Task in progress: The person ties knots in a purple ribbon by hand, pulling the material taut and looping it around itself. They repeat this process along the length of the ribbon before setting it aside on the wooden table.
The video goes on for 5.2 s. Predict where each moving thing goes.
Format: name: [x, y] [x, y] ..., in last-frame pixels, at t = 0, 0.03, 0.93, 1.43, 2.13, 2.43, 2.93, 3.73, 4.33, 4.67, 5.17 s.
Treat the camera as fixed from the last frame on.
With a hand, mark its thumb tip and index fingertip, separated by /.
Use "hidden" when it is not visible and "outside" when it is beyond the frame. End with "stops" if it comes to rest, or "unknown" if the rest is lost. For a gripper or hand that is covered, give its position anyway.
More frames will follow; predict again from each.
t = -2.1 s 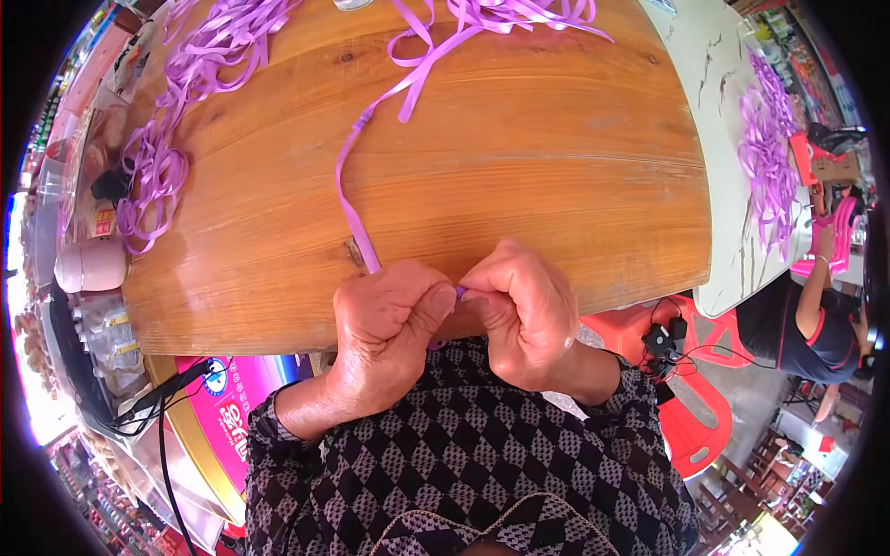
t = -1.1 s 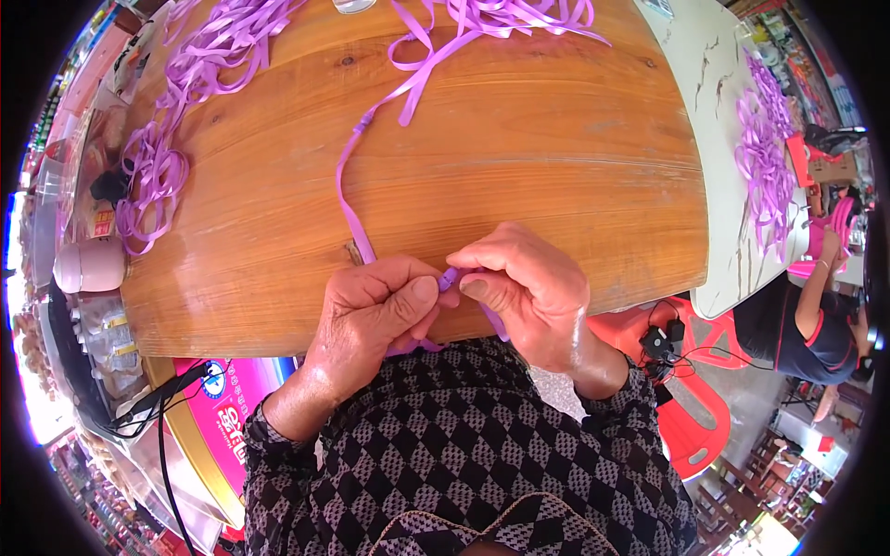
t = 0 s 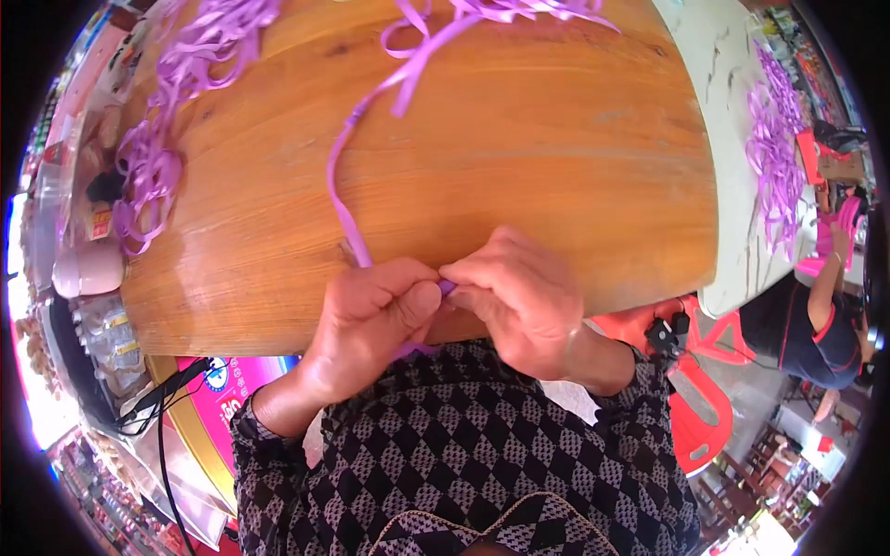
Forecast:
purple ribbon with clasp: [352, 121] [352, 121] [352, 121] [347, 126] [407, 160] [423, 225] [442, 216] [451, 245] [436, 245] [443, 245] [448, 238]
left hand: [429, 289]/[432, 297] [413, 283]/[420, 297] [156, 112]/[140, 95] [331, 199]/[353, 181] [442, 282]/[437, 269] [411, 299]/[413, 293] [466, 282]/[479, 268] [457, 313]/[457, 290] [443, 294]/[435, 304] [433, 271]/[439, 294] [453, 275]/[466, 281]
right hand: [469, 290]/[460, 264] [464, 288]/[455, 254] [559, 176]/[552, 162] [475, 201]/[467, 187] [522, 298]/[515, 290] [559, 264]/[559, 259] [499, 335]/[479, 321] [475, 293]/[464, 287] [454, 325]/[457, 312] [461, 315]/[467, 291] [481, 299]/[493, 289]

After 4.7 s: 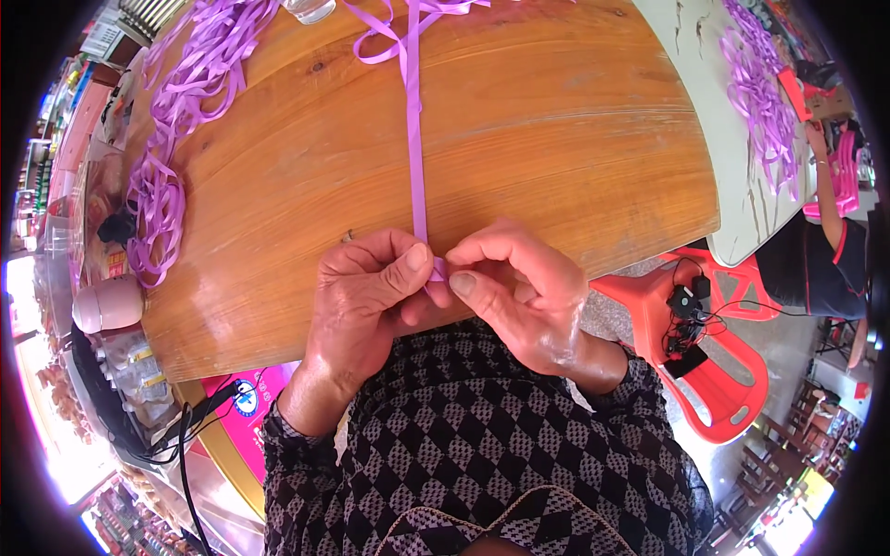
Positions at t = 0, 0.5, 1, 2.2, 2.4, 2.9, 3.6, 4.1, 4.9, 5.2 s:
purple ribbon with clasp: [419, 208] [422, 202] [413, 191] [404, 194] [402, 193] [410, 186] [391, 204] stops
left hand: [420, 242]/[433, 266] [440, 243]/[456, 250] [425, 272]/[423, 225] [480, 278]/[482, 264] [477, 268]/[482, 259] [487, 257]/[495, 250] [450, 288]/[444, 293] [437, 302]/[429, 300] [438, 303]/[428, 304] [384, 287]/[376, 290]
right hand: [455, 282]/[458, 258] [474, 265]/[482, 250] [490, 272]/[504, 271] [520, 256]/[526, 256] [513, 254]/[518, 248] [494, 283]/[494, 223] [516, 284]/[527, 267] [516, 301]/[527, 284] [524, 293]/[526, 290] [568, 246]/[569, 234]

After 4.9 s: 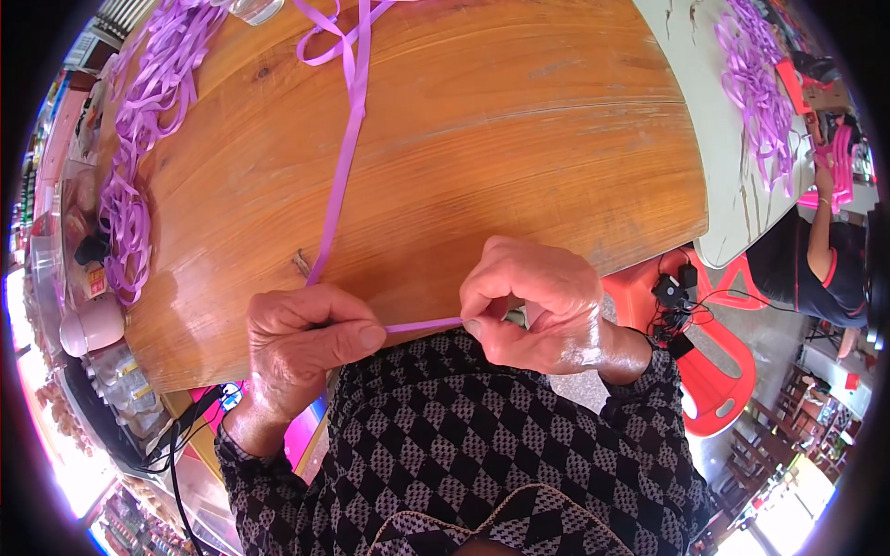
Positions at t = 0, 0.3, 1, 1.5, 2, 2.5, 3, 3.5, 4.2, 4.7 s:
purple ribbon with clasp: [328, 236] [338, 232] [333, 236] [222, 302] [283, 236] [332, 177] [322, 188] [337, 173] [331, 188] [334, 195]
left hand: [386, 330]/[377, 329] [332, 314]/[326, 315] [325, 363]/[320, 361] [96, 369]/[107, 375] [227, 257]/[142, 194] [301, 237]/[323, 239] [350, 256]/[376, 249] [346, 237]/[369, 202] [394, 271]/[394, 240] [372, 257]/[381, 242]
right hand: [479, 315]/[477, 317] [528, 264]/[527, 253] [416, 373]/[430, 370] [290, 278]/[270, 255] [400, 217]/[406, 208] [455, 261]/[457, 247] [383, 290]/[374, 257] [429, 291]/[403, 277] [410, 261]/[406, 253] [389, 295]/[391, 274]

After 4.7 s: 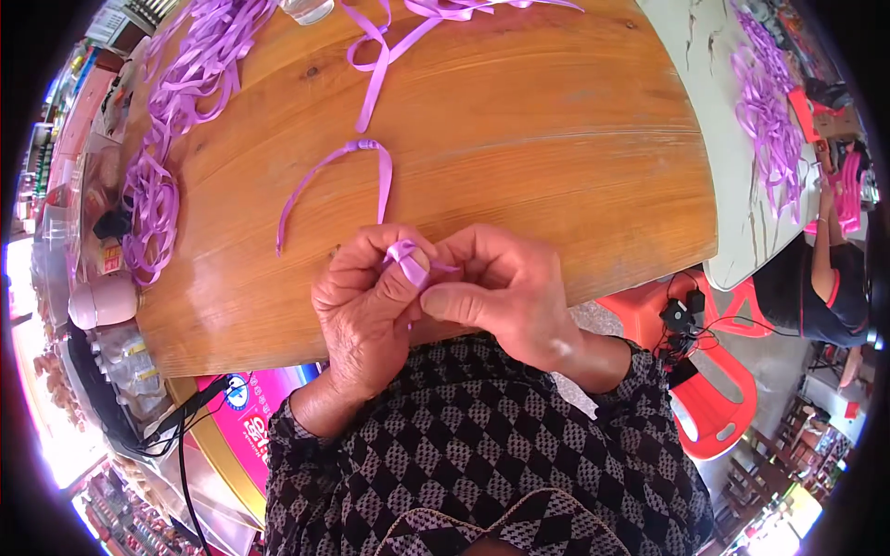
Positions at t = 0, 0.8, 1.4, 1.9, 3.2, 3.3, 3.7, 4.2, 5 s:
purple ribbon with clasp: [384, 192] [382, 199] [384, 196] [387, 201] [388, 213] [386, 215] [382, 219] stops
left hand: [416, 253]/[424, 240] [418, 251]/[430, 259] [431, 266]/[443, 252] [358, 281]/[368, 227] [497, 298]/[505, 281] [487, 303]/[493, 290] [489, 299]/[496, 290] [475, 307]/[478, 298] [493, 293]/[487, 299]
right hand: [428, 290]/[430, 272] [458, 282]/[461, 255] [468, 278]/[475, 258] [498, 291]/[513, 286] [523, 282]/[534, 271] [527, 281]/[537, 270] [523, 309]/[529, 262] [509, 322]/[518, 291] [512, 317]/[518, 265]

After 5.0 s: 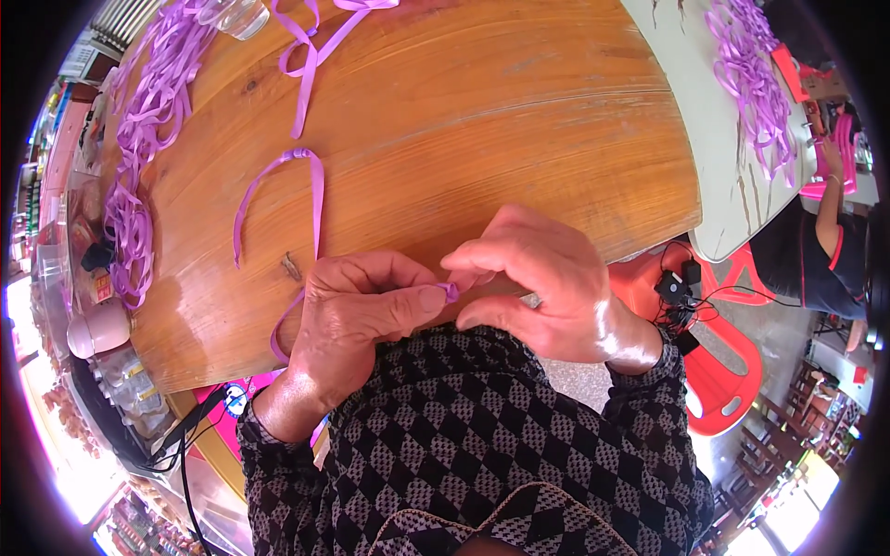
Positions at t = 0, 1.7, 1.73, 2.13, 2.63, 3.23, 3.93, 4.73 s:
purple ribbon with clasp: [317, 229] [318, 239] [316, 240] [316, 242] [317, 244] [313, 252] [307, 257] [426, 174]
left hand: [439, 290]/[437, 295] [454, 296]/[453, 289] [458, 298]/[457, 290] [464, 291]/[467, 284] [446, 315]/[448, 312] [440, 342]/[436, 333] [425, 325]/[426, 319] [245, 264]/[244, 251]
right hand: [463, 314]/[458, 259] [495, 283]/[498, 287] [495, 282]/[498, 287] [477, 308]/[477, 260] [473, 321]/[482, 292] [479, 344]/[488, 333] [455, 326]/[454, 303] [728, 126]/[725, 118]

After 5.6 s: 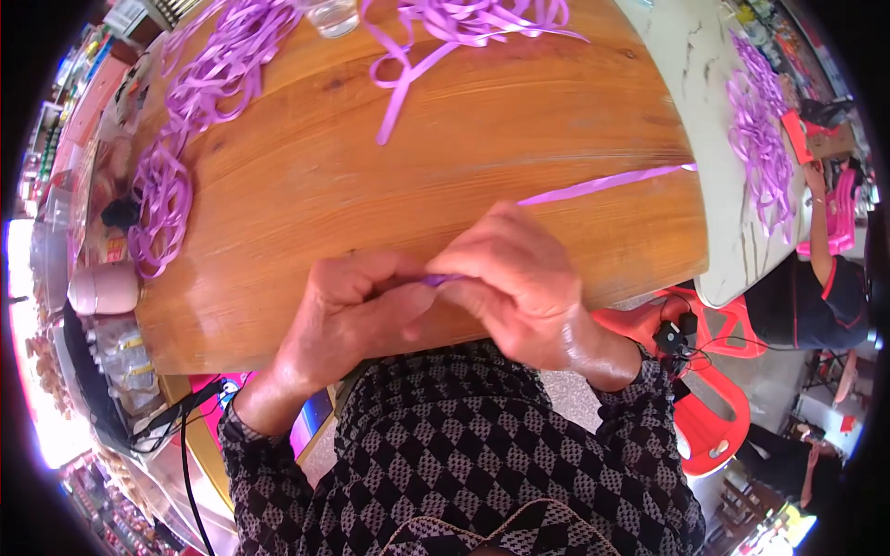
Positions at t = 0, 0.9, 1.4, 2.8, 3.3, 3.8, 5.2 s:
purple ribbon with clasp: [556, 195] [524, 213] [474, 223] [479, 237] [471, 252] [472, 252] [479, 253]
left hand: [428, 293]/[431, 286] [200, 281]/[201, 288] [158, 283]/[167, 279] [453, 291]/[450, 270] [448, 282]/[448, 268] [457, 304]/[453, 295] [463, 304]/[457, 286]
right hand: [440, 292]/[440, 261] [722, 199]/[721, 191] [742, 204]/[735, 200] [476, 295]/[467, 270] [482, 276]/[488, 265] [488, 292]/[489, 289] [490, 294]/[489, 289]

